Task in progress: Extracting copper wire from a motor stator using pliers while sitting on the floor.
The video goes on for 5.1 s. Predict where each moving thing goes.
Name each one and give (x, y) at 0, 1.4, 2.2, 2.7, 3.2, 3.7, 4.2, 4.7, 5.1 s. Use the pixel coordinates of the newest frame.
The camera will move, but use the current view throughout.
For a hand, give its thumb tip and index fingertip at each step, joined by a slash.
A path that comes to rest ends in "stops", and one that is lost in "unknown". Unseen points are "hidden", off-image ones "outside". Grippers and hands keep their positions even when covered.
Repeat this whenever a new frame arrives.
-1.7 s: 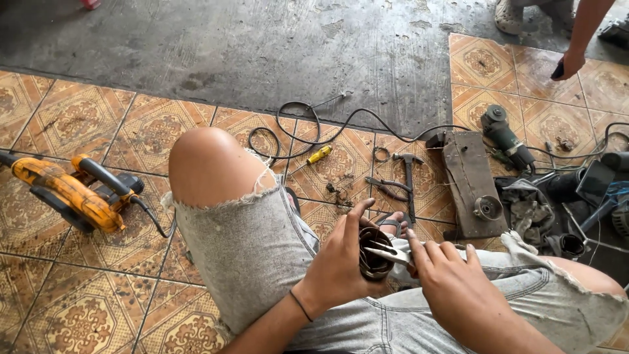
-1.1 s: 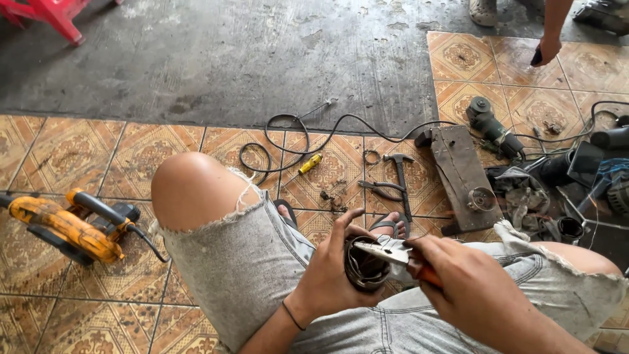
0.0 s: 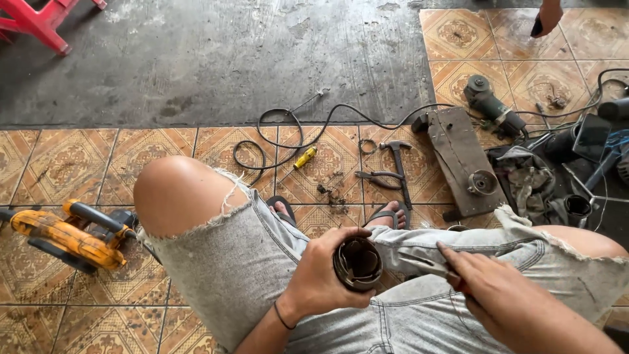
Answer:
dark cylindrical motor stator: (358, 264) (353, 267) (344, 272) (344, 266) (343, 265) (350, 271) (352, 264) (351, 268) (346, 270)
orange-handled long-nose pliers: (444, 270) (448, 271) (397, 189) (431, 248) (395, 247) (413, 201) (422, 258) (393, 245) (443, 209)
thin copper wire: (456, 311) (457, 308) (451, 302) (447, 299) (450, 318) (435, 299) (367, 212) (361, 218) (453, 298)
left hand: (374, 294)/(366, 232) (367, 301)/(369, 239) (360, 308)/(368, 245) (359, 297)/(360, 240) (360, 296)/(359, 241) (362, 306)/(367, 257) (367, 298)/(369, 248) (365, 299)/(366, 250) (358, 305)/(366, 253)
right hand: (463, 298)/(442, 246) (466, 290)/(431, 245) (405, 215)/(394, 171) (445, 270)/(415, 226) (413, 270)/(387, 237) (421, 222)/(405, 183) (446, 288)/(410, 240) (406, 267)/(383, 230) (454, 236)/(430, 188)

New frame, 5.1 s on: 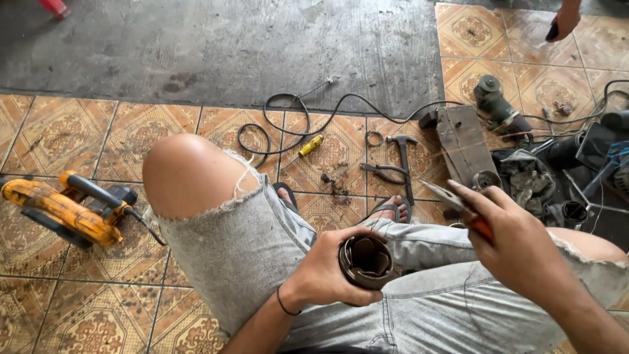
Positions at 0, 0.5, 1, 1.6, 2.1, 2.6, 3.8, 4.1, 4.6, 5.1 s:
dark cylindrical motor stator: (366, 262) (367, 259) (369, 260) (373, 262) (369, 263) (380, 274) (362, 282) (370, 276) (372, 267) (373, 266)
orange-handled long-nose pliers: (462, 207) (407, 248) (417, 237) (418, 263) (410, 262) (466, 276) (412, 262) (445, 280) (410, 273) (442, 270)
thin copper wire: (467, 295) (446, 242) (428, 196) (457, 180) (461, 180) (446, 283) (446, 232) (456, 315) (512, 201) (470, 207)
left hand: (378, 296)/(386, 246) (382, 288)/(379, 236) (378, 291)/(384, 234) (383, 294)/(378, 233) (375, 293)/(372, 229) (384, 305)/(396, 254) (373, 314)/(386, 266) (373, 306)/(382, 263) (379, 299)/(377, 237) (379, 295)/(381, 236)
right hand: (471, 235)/(450, 185) (430, 271)/(407, 225) (432, 250)/(411, 211) (425, 282)/(399, 249) (410, 277)/(404, 271) (461, 297)/(455, 265) (416, 269)/(401, 242) (442, 294)/(426, 262) (408, 292)/(390, 266) (430, 287)/(426, 264)

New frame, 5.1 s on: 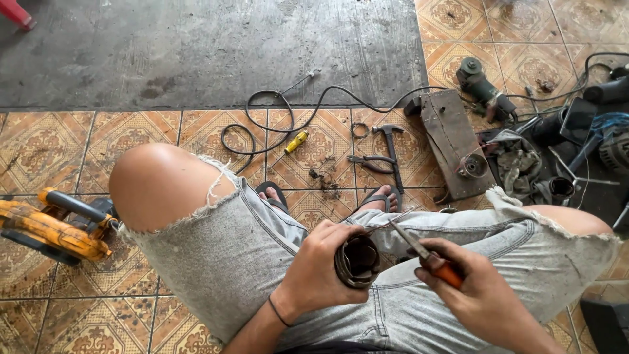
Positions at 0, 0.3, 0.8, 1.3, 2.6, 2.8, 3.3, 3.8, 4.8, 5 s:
orange-handled long-nose pliers: (429, 258) (432, 283) (388, 257) (405, 255) (455, 221) (402, 276) (391, 252) (392, 277) (400, 250) (399, 251)
thin copper wire: (452, 192) (449, 203) (443, 221) (475, 158) (437, 286) hidden hidden hidden (455, 174) (442, 186)
right hand: (418, 276)/(413, 252) (425, 300)/(410, 274) (397, 276)/(379, 240) (412, 271)/(396, 235) (448, 249)/(442, 212) (416, 298)/(395, 250) (403, 271)/(384, 237) (407, 295)/(386, 251) (408, 270)/(387, 225) (401, 266)/(392, 231)

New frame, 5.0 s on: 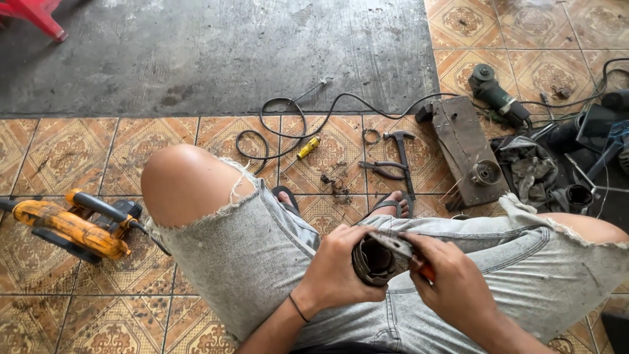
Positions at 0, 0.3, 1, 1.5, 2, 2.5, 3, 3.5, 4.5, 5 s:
dark cylindrical motor stator: (374, 260) (366, 255) (367, 252) (373, 249) (361, 246) (354, 237) (370, 244) (363, 246) (377, 254) (373, 252)
orange-handled long-nose pliers: (411, 256) (442, 257) (452, 294) (389, 256) (393, 226) (539, 259) (390, 253) (384, 257) (597, 274) (592, 197)
thin copper wire: (454, 192) (437, 214) (431, 226) (472, 193) (405, 219) (475, 267) (475, 223) (475, 185) (469, 247) (467, 272)
left hand: (384, 292)/(381, 238) (382, 282)/(373, 228) (389, 275)/(376, 223) (392, 266)/(379, 220) (384, 262)/(363, 217) (384, 257)/(362, 213) (392, 263)/(377, 218) (386, 265)/(372, 220) (393, 279)/(385, 231) (396, 275)/(386, 225)
right hand: (413, 271)/(404, 235) (439, 268)/(430, 239) (459, 322)/(439, 258) (416, 270)/(406, 250) (427, 244)/(413, 240) (523, 272)/(520, 212) (431, 279)/(402, 233) (404, 277)/(397, 271) (478, 260)/(486, 226) (570, 205)/(573, 195)

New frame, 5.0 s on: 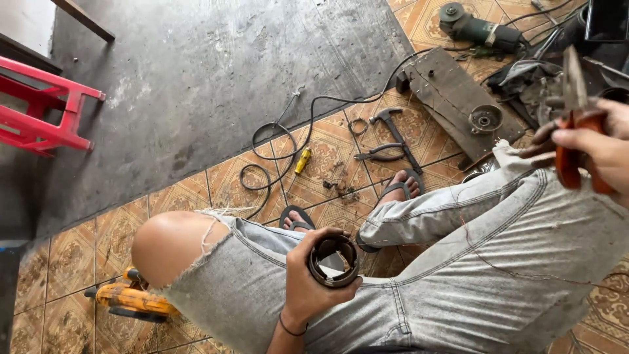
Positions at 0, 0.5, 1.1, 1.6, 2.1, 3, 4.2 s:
dark cylindrical motor stator: (333, 261) (327, 244) (324, 257) (329, 261) (318, 261) (319, 265) (329, 266)
orange-handled long-nose pliers: (578, 116) (482, 188) (391, 256) (396, 231) (415, 279) (411, 238) (378, 266)
thin copper wire: (468, 241) (464, 240) (458, 238) (455, 237) (453, 239) (464, 216) (454, 241)
left hand: (360, 276)/(341, 229) (353, 254)/(325, 219) (349, 279)/(335, 236) (352, 282)/(339, 240) (340, 274)/(329, 235) (341, 288)/(332, 239) (346, 287)/(329, 238)

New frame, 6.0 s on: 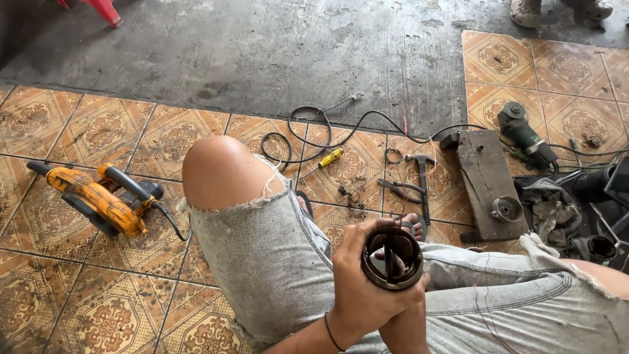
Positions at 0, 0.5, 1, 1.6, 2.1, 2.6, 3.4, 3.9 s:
dark cylindrical motor stator: (392, 258) (389, 254) (381, 253) (380, 253) (388, 252) (371, 247) (358, 229) (403, 267)
orange-handled long-nose pliers: hidden hidden (384, 263) (387, 260) hidden hidden (388, 304) (452, 273)
left hand: (424, 277)/(389, 224) (417, 273)/(396, 223) (410, 277)/(393, 226) (408, 275)/(388, 240) (411, 274)/(392, 237) (401, 272)/(380, 223) (359, 220)/(349, 199) (422, 301)/(400, 234)

